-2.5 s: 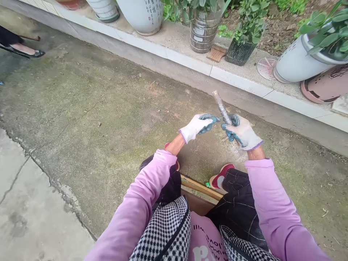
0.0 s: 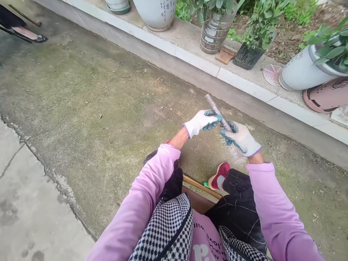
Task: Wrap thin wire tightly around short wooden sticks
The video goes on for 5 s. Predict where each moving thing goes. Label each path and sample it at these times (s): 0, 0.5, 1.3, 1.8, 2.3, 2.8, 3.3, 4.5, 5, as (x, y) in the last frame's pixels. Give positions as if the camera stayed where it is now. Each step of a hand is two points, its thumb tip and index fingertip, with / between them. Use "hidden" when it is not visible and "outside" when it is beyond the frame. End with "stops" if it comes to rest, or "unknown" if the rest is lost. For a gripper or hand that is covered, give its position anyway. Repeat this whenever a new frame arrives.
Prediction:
long wire-wrapped wooden stick: (221, 118) (227, 117) (243, 108) (220, 137) (224, 128) (225, 131) (232, 116) (233, 123) (230, 114)
left hand: (221, 119)/(218, 122) (221, 122)/(218, 122) (218, 124)/(218, 126) (213, 127)/(210, 129) (212, 124)/(211, 127) (212, 129)/(210, 132) (223, 128)/(224, 130) unknown
right hand: (219, 131)/(223, 130) (230, 127)/(226, 130) (247, 123)/(237, 125) (225, 145)/(229, 146) (230, 136)/(233, 140) (234, 139)/(237, 142) (234, 128)/(233, 129) (236, 133)/(241, 136) (235, 128)/(231, 130)

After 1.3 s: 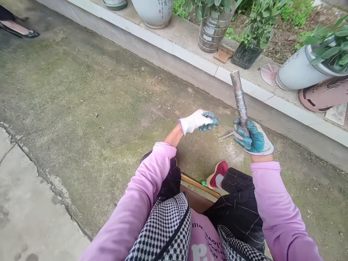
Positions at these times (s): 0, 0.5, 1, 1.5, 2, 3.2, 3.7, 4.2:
long wire-wrapped wooden stick: (241, 107) (218, 135) (222, 126) (223, 129) (230, 114) (231, 122) (228, 112) (216, 146)
left hand: (216, 123)/(216, 124) (212, 126)/(208, 127) (210, 122)/(209, 125) (210, 128)/(208, 131) (221, 126)/(222, 128) unknown
right hand: (245, 121)/(235, 123) (223, 143)/(227, 144) (228, 135)/(231, 139) (232, 137)/(235, 140) (232, 126)/(231, 128) (234, 132)/(239, 134) (233, 126)/(229, 129) (225, 152)/(226, 154)

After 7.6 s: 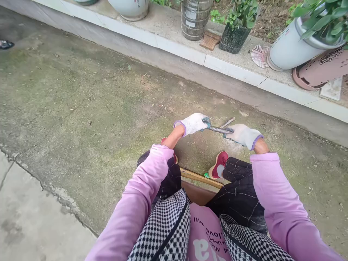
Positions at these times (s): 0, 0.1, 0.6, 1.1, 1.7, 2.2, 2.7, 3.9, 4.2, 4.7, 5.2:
long wire-wrapped wooden stick: (217, 130) (220, 120) (219, 127) (219, 114) (216, 113) (216, 130) (235, 146) (232, 173) (217, 201) (214, 159) (207, 152)
left hand: (207, 127)/(208, 127) (209, 126)/(211, 127) (203, 123)/(203, 126) (214, 128)/(219, 128) (212, 123)/(214, 123) (219, 126)/(214, 125) unknown
right hand: (226, 136)/(226, 138) (227, 129)/(227, 132) (227, 134)/(232, 136) (224, 126)/(227, 129) (221, 122)/(224, 124) (223, 138)/(220, 144) (239, 153)/(245, 156) (234, 190)/(237, 189) (229, 228)/(226, 210) (216, 164)/(221, 163) (211, 165)/(213, 164)

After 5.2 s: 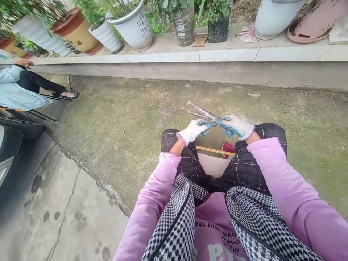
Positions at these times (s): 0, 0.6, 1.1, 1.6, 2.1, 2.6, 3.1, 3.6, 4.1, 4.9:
long wire-wrapped wooden stick: (208, 115) (216, 132) (207, 121) (215, 136) (207, 124) (217, 133) (209, 123) (211, 119) (208, 143) (208, 121)
left hand: (210, 126)/(212, 127) (208, 133)/(209, 133) (211, 132)/(212, 133) (208, 133)/(208, 134) (213, 132)/(212, 133) (208, 135)/(209, 136) (213, 133)/(214, 132) (213, 137)/(216, 135) (210, 132)/(209, 135) (213, 133)/(214, 135)
right hand: (212, 122)/(218, 127) (219, 136)/(226, 137) (214, 128)/(219, 132) (220, 140)/(227, 140) (216, 132)/(220, 133) (222, 139)/(227, 138) (216, 129)/(219, 132) (217, 128)/(221, 129) (220, 146)/(224, 144) (216, 132)/(220, 133)

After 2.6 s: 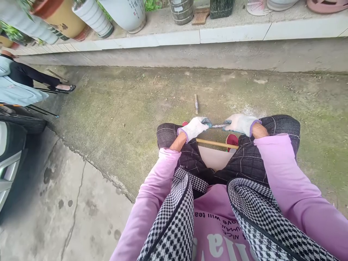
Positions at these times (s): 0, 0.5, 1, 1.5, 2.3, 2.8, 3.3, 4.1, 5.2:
long wire-wrapped wooden stick: (218, 125) (210, 115) (212, 111) (208, 137) (209, 113) (218, 125) (219, 122) (217, 138) (212, 136)
left hand: (209, 127)/(210, 129) (214, 126)/(215, 124) (214, 129)/(218, 128) (211, 125)/(210, 128) (214, 125)/(215, 127) (210, 126)/(210, 128) (210, 126)/(211, 129) (213, 129)/(213, 130) (215, 132)/(213, 132)
right hand: (223, 131)/(229, 131) (217, 121)/(220, 124) (218, 120)/(223, 121) (222, 140)/(226, 138) (217, 125)/(222, 125) (224, 130)/(228, 131) (226, 126)/(229, 127) (227, 139)/(233, 140) (224, 141)/(231, 139)

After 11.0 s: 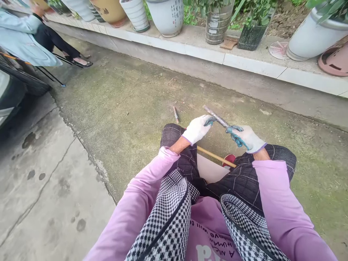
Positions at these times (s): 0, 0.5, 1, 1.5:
long wire-wrapped wooden stick: (220, 120) (222, 109) (218, 86) (219, 82)
left hand: (210, 124)/(214, 121) (210, 111)/(217, 107) (215, 96)/(216, 92) (217, 93)/(218, 88)
right hand: (224, 130)/(229, 133) (224, 108)/(227, 113) (210, 106)/(207, 103) (202, 109)/(203, 109)

